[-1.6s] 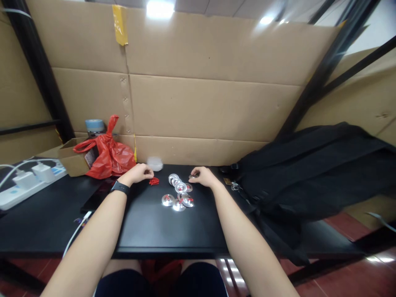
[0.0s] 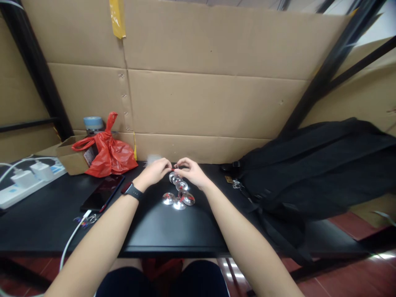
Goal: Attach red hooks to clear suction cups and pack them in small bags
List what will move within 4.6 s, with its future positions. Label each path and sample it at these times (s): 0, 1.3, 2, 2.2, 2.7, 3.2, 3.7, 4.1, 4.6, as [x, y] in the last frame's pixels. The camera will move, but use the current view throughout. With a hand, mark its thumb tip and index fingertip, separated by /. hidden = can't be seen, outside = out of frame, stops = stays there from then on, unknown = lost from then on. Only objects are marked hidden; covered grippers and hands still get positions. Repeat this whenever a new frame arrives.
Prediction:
chrome suction hook disc: [183, 186] [183, 185] [177, 170] [179, 169] [193, 171] [195, 174] hidden hidden hidden
chrome suction hook disc: [178, 181] [178, 181] [178, 181] [178, 181] [178, 181] [178, 181] [176, 176] [176, 170] [192, 172]
left hand: [170, 169]/[171, 171] [155, 172]/[160, 175] [174, 174]/[176, 174] [175, 171]/[175, 171] [157, 176]/[155, 176] [156, 174]/[154, 176] [175, 180]/[176, 178] [175, 171]/[177, 171] [152, 173]/[152, 175]
right hand: [175, 171]/[178, 166] [183, 188]/[181, 188] [175, 174]/[172, 169] [173, 178]/[172, 166] [190, 176]/[190, 167] [190, 180]/[190, 172] [177, 177]/[181, 179] [175, 171]/[180, 173] [190, 178]/[192, 171]

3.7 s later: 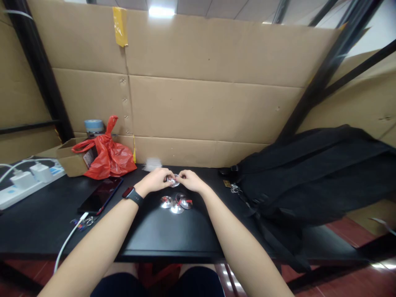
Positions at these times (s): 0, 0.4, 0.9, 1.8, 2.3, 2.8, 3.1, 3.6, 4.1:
chrome suction hook disc: [174, 179] [174, 173] [190, 175] hidden hidden hidden hidden hidden hidden
chrome suction hook disc: [172, 181] [172, 181] [172, 181] [173, 180] [173, 174] [191, 173] [194, 180] hidden hidden
left hand: [173, 183]/[174, 181] [173, 174]/[175, 174] [150, 176]/[150, 177] [154, 177]/[160, 179] [173, 176]/[174, 175] [157, 173]/[155, 174] [153, 180]/[152, 179] [158, 176]/[158, 177] [167, 181]/[168, 183]
right hand: [175, 180]/[179, 182] [172, 174]/[178, 176] [188, 181]/[190, 174] [173, 183]/[177, 181] [172, 170]/[175, 176] [185, 176]/[190, 174] [191, 181]/[194, 178] [182, 179]/[180, 174] [176, 187]/[171, 177]

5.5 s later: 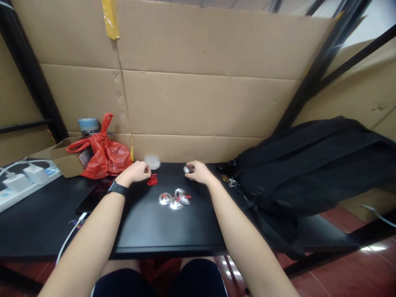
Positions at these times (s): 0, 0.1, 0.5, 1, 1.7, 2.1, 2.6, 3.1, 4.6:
chrome suction hook disc: [165, 199] [165, 199] [165, 199] [167, 179] [169, 167] [172, 169] [172, 170] [188, 170] hidden
chrome suction hook disc: [176, 204] [176, 204] [176, 204] [176, 204] [176, 204] [176, 204] [176, 204] [176, 204] [167, 173]
left hand: [148, 175]/[149, 177] [148, 176]/[148, 179] [161, 191]/[164, 185] [167, 178]/[169, 177] [167, 170]/[167, 165] [172, 171]/[170, 167] [172, 173]/[169, 168] [154, 176]/[155, 170] [168, 170]/[167, 171]
right hand: [187, 176]/[185, 167] [189, 178]/[189, 169] [190, 179]/[189, 174] [171, 190]/[168, 177] [168, 175]/[171, 166] [167, 178]/[169, 166] [167, 180]/[170, 168] [185, 175]/[188, 170] [169, 182]/[172, 177]

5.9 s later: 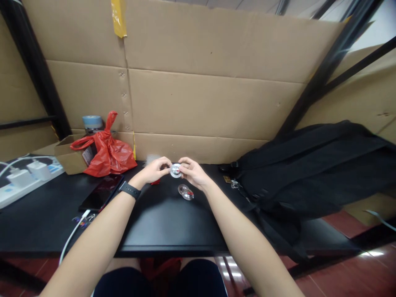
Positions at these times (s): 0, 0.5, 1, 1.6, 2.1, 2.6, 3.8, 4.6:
chrome suction hook disc: [176, 171] [199, 171] [195, 173] hidden hidden hidden hidden hidden
chrome suction hook disc: [188, 194] [188, 194] [188, 194] [191, 194] [184, 179] [180, 168] [196, 167] [194, 174]
left hand: [173, 171]/[172, 171] [154, 173]/[153, 174] [164, 176]/[164, 176] [187, 186]/[188, 188] [184, 176]/[184, 177] [170, 160]/[170, 162] [154, 172]/[154, 173] [153, 176]/[153, 176]
right hand: [179, 168]/[179, 164] [202, 166]/[200, 165] [196, 169]/[195, 170] [190, 170]/[189, 168] [182, 173]/[181, 172] [175, 175]/[176, 164] [193, 173]/[193, 166] [194, 179]/[196, 176]

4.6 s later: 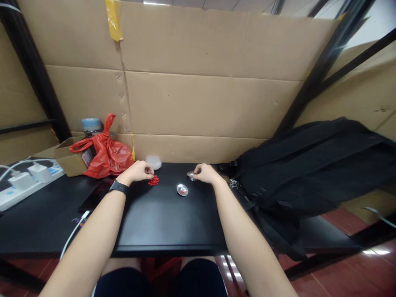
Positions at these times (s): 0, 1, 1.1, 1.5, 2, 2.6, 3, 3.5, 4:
chrome suction hook disc: [183, 190] [181, 192] [181, 192] [174, 181] [175, 168] [173, 168] [193, 167] [193, 175] [192, 172]
left hand: [152, 177]/[152, 177] [182, 193]/[184, 194] [181, 192]/[182, 194] [176, 179]/[176, 183] [173, 168]/[172, 168] [169, 172]/[167, 173] [154, 173]/[152, 175] [154, 171]/[154, 173] [155, 168]/[155, 168]
right hand: [192, 178]/[194, 176] [198, 168]/[196, 167] [198, 168]/[195, 168] [185, 167]/[183, 169] [170, 176]/[171, 164] [168, 176]/[169, 163] [189, 170]/[190, 166] [192, 180]/[192, 175] [189, 178]/[189, 173]

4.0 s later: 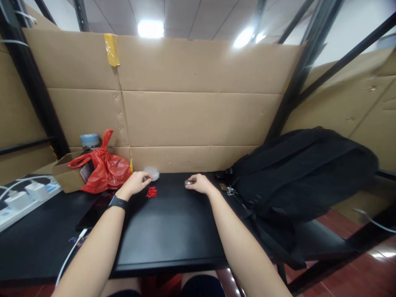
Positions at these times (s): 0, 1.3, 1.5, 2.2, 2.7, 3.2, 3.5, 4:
left hand: [152, 180]/[153, 181] [159, 179]/[164, 180] [156, 177]/[159, 178] [152, 177]/[156, 177] [153, 177]/[156, 177] [154, 179]/[157, 179] [147, 175]/[150, 170] [138, 229]/[140, 213]
right hand: [187, 189]/[187, 183] [185, 191]/[186, 186] [186, 191]/[186, 187] [187, 188]/[184, 181] [188, 187]/[185, 181] [187, 186]/[183, 181] [186, 187]/[184, 181] [189, 217]/[187, 204]

